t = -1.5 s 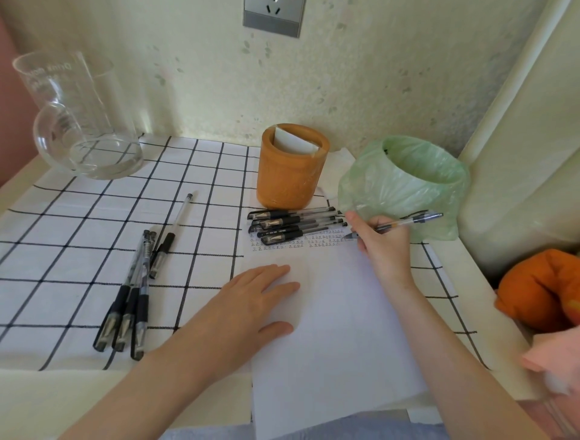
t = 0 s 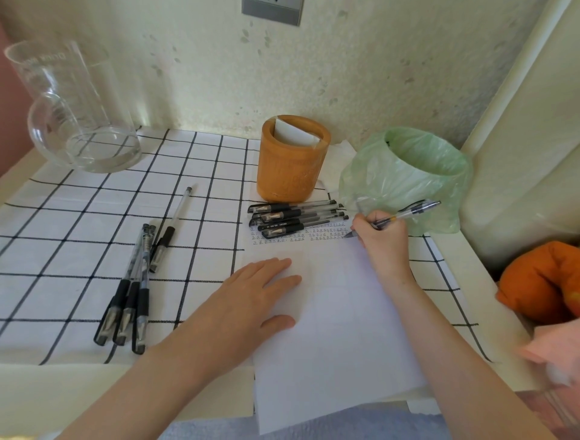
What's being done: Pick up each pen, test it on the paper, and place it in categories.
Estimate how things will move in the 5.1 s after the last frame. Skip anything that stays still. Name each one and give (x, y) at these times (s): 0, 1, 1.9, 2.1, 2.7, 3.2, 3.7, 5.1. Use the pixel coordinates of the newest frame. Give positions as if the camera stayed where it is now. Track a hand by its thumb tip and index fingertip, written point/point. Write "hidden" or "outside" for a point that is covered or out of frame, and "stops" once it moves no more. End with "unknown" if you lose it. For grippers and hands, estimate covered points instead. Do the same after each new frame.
grey retractable pen: (394, 218) (396, 218) (394, 218) (394, 218) (394, 217) (375, 218) (353, 238) (286, 202)
left hand: (294, 317)/(306, 266) (291, 318)/(292, 284) (293, 318)/(295, 280) (289, 319)/(288, 289) (291, 319)/(289, 289) (295, 307)/(309, 265) (276, 309)/(283, 284) (291, 299)/(300, 260)
right hand: (355, 219)/(366, 238) (357, 221)/(366, 237) (357, 216)/(362, 235) (355, 219)/(363, 238) (357, 220)/(367, 240) (344, 196)/(327, 224) (362, 179)/(334, 179) (311, 203)/(299, 207)

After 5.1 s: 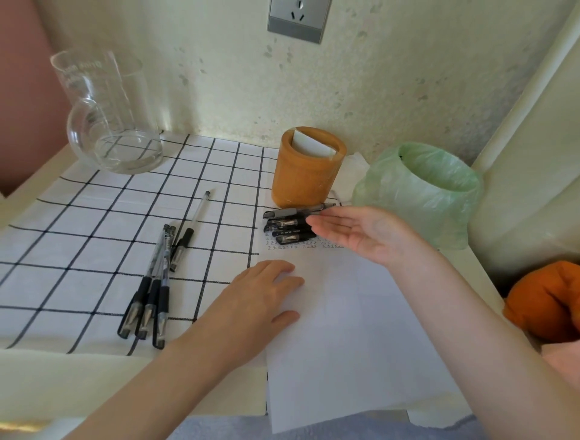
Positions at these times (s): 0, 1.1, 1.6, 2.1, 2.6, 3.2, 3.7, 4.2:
white-barreled pen with black grip: (191, 229) (214, 227) (316, 248) (323, 252) (404, 222) (405, 232) stops
left hand: (304, 304)/(313, 266) (188, 249)/(201, 216) (305, 266)/(316, 255) (309, 259)/(327, 271) (282, 277)/(312, 244) (295, 277)/(317, 243) (291, 283)/(313, 251) (314, 310)/(318, 256)
right hand: (325, 212)/(314, 215) (333, 252)/(326, 256) (315, 232)/(298, 233) (321, 237)/(310, 254) (378, 207)/(390, 216) (365, 215)/(367, 239) (373, 223)/(369, 241) (372, 226)/(374, 245)

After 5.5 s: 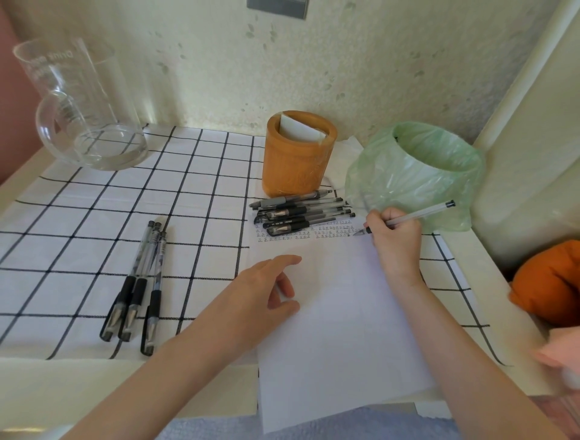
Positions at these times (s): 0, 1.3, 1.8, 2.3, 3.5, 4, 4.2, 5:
white-barreled pen with black grip: (405, 219) (349, 228) (337, 221) (380, 170) (408, 149) stops
bluish-barreled pen with black grip: (156, 290) (156, 290) (156, 290) (156, 290) (156, 290) (197, 275) (215, 269) (297, 239)
left hand: (298, 297)/(310, 255) (297, 259)/(304, 256) (301, 251)/(310, 261) (297, 253)/(304, 243) (292, 254)/(303, 239) (184, 254)/(179, 237) (175, 257)/(172, 230) (294, 251)/(295, 244)
right hand: (369, 215)/(374, 235) (321, 234)/(323, 241) (310, 229)/(307, 236) (376, 187)/(381, 163) (388, 167)/(376, 166) (293, 250)/(285, 250) (298, 247)/(290, 249) (313, 211)/(300, 226)

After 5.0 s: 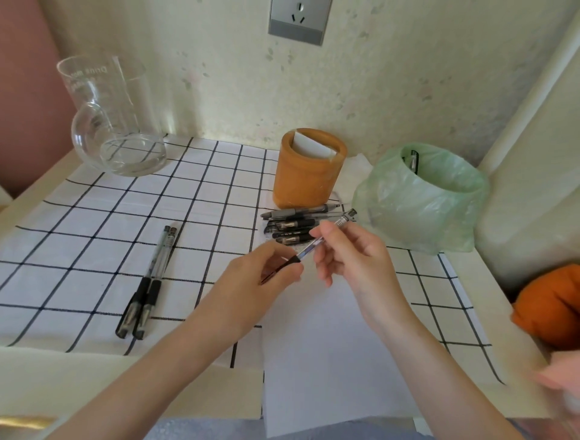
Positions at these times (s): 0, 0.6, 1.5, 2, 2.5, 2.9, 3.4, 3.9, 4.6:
bluish-barreled pen with black grip: (308, 249) (331, 252) (408, 217) (404, 230) stops
clear pen cap with black clip: hidden hidden (288, 264) (292, 287) stops
left hand: (303, 261)/(304, 255) (308, 254)/(326, 273) (294, 258)/(311, 249) (299, 283)/(315, 272) stops
right hand: (323, 224)/(309, 237) (324, 238)/(327, 246) (398, 202)/(371, 206) (363, 219)/(362, 235) (373, 227)/(377, 248) (370, 226)/(376, 248) (370, 229)/(380, 245) stops

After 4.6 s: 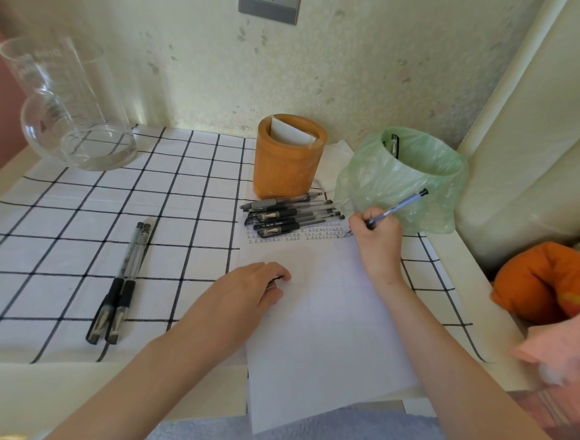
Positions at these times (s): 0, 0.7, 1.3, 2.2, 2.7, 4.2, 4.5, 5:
bluish-barreled pen with black grip: (387, 213) (372, 227) (343, 239) (312, 242) (275, 212) (284, 207) stops
clear pen with black grip: (118, 279) (118, 279) (118, 279) (118, 279) (118, 279) hidden (113, 232) (208, 247)
clear pen with black grip: (130, 281) (130, 281) (130, 281) (130, 281) (130, 281) hidden (124, 232) (216, 246)
clear pen cap with black clip: (273, 281) (261, 264) (272, 260) hidden hidden hidden hidden hidden
left hand: (281, 272)/(296, 261) (283, 263)/(284, 239) (299, 269)/(275, 237) (266, 251)/(276, 274) (239, 217)/(244, 221) (153, 266)/(155, 246) (137, 262)/(126, 230) (223, 251)/(210, 218)
right hand: (355, 217)/(365, 232) (337, 205)/(323, 238) (306, 227)/(317, 248) (299, 237)/(280, 249) (299, 242)/(289, 253) (314, 253)/(308, 262) stops

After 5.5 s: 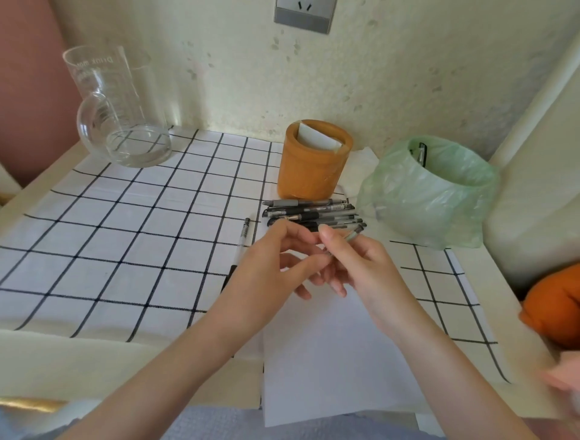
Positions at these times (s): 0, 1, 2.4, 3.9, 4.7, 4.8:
clear pen with black grip: (328, 251) (389, 234) (416, 227) (418, 227) (408, 233) (401, 235)
clear pen cap with black clip: hidden (300, 282) hidden hidden (306, 259) (307, 260)
left hand: (331, 253)/(318, 240) (340, 271)/(326, 276) (330, 306)/(330, 257) (330, 306)/(330, 258) (314, 262)/(302, 200) (317, 265)/(301, 199)
right hand: (323, 229)/(302, 249) (374, 212)/(362, 231) (381, 222)/(395, 240) (383, 227)/(396, 238) (363, 214)/(372, 234) (356, 217)/(373, 241)

